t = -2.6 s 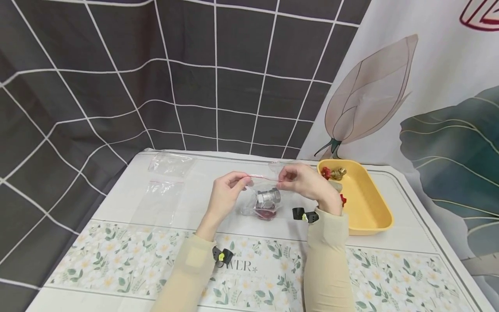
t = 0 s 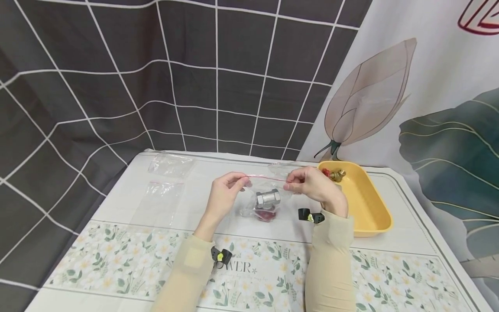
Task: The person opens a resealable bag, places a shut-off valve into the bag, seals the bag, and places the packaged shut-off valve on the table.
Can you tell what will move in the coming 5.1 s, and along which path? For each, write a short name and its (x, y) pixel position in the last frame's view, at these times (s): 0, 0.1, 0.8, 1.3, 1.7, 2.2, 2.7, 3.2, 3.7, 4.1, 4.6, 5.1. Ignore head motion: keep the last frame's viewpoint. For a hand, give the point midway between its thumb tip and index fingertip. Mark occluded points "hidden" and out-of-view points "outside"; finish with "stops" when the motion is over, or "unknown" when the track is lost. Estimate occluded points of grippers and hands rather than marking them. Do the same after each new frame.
bagged silver valve with red handwheel: (266, 201) (266, 201) (266, 200) (267, 201) (267, 201) (268, 199) (266, 197) (259, 184) (250, 172) (250, 177) stops
left hand: (252, 179) (251, 179) (250, 179) (249, 178) (250, 175) (264, 197) (264, 195) (255, 177) (247, 163) (248, 168) (243, 169) (243, 169)
right hand: (290, 190) (290, 190) (292, 189) (293, 186) (287, 186) (277, 202) (273, 198) (267, 180) (258, 166) (256, 169) (260, 176) (262, 172)

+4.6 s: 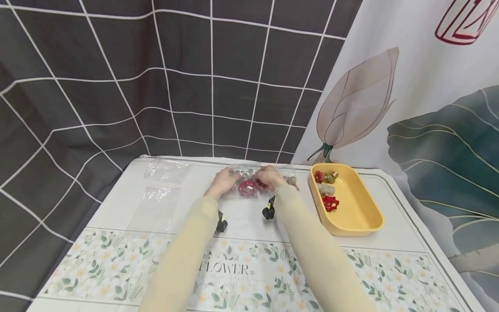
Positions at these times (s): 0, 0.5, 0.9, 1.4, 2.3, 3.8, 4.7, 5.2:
clear resealable bag: (154, 208) (154, 208) (154, 208) (154, 208) (153, 206) (225, 207) (250, 196) (254, 198)
left hand: (239, 172) (238, 172) (231, 174) (196, 182) (143, 210) (226, 194) (251, 176) (257, 189)
right hand: (255, 179) (257, 175) (258, 171) (250, 170) (225, 187) (243, 190) (264, 182) (266, 182)

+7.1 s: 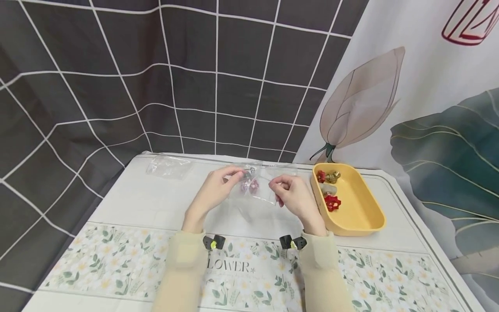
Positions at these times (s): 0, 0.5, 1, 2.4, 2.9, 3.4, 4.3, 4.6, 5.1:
beige valve with red handwheel: (331, 196) (331, 196) (331, 196) (331, 196) (331, 196) (334, 200) (335, 193) (338, 182) (336, 171)
left hand: (247, 173) (255, 183) (251, 184) (250, 185) (251, 185) stops
right hand: (274, 186) (271, 186) (274, 181) (330, 173) (331, 183) (327, 193) (334, 184) (339, 173) (337, 162)

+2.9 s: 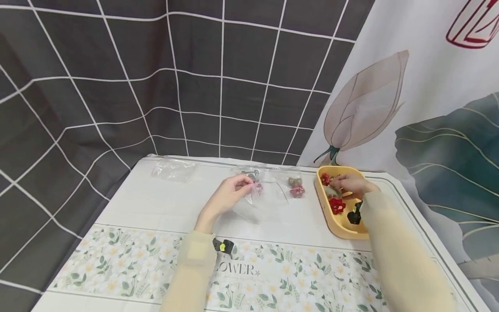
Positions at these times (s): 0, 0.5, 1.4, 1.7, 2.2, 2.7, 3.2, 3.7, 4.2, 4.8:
beige valve with red handwheel: (334, 198) (338, 203) (339, 196) (343, 184) (341, 173) (328, 178) (290, 185) (280, 180) (275, 183) (267, 188)
left hand: (256, 187) (256, 188) (258, 187) (258, 188) (259, 189) (258, 189) (257, 188) (260, 186) (268, 190) (266, 185)
right hand: (335, 185) (331, 196) (338, 187) (343, 176) (341, 164) (329, 169) (290, 177) (278, 174) (272, 176) (265, 179)

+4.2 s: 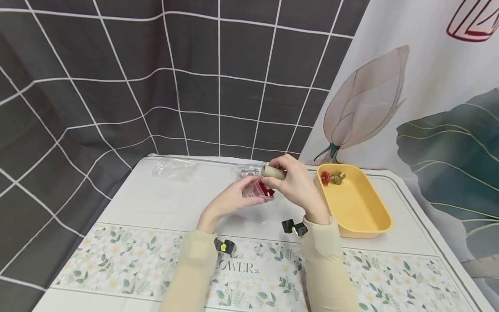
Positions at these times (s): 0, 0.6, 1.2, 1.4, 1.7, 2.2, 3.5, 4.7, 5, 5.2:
beige valve with red handwheel: (270, 180) (262, 185) (258, 189) (252, 199) (253, 206) (253, 200) (264, 209) stops
left hand: (267, 188) (264, 184) (262, 183) (262, 184) (260, 182) (258, 179) (250, 188) stops
right hand: (270, 174) (263, 177) (258, 176) (257, 176) (263, 175) (275, 191) (281, 197) (250, 188) stops

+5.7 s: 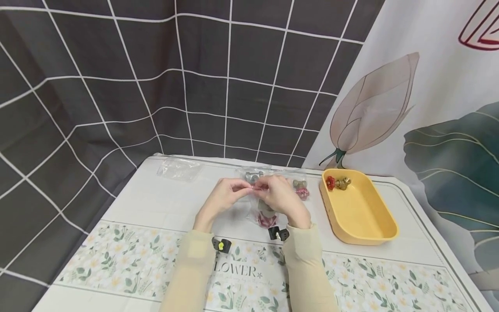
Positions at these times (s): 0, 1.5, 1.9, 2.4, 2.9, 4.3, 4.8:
right hand: (255, 193) (264, 196) (264, 196) (268, 196) (268, 197) (275, 199) (275, 199)

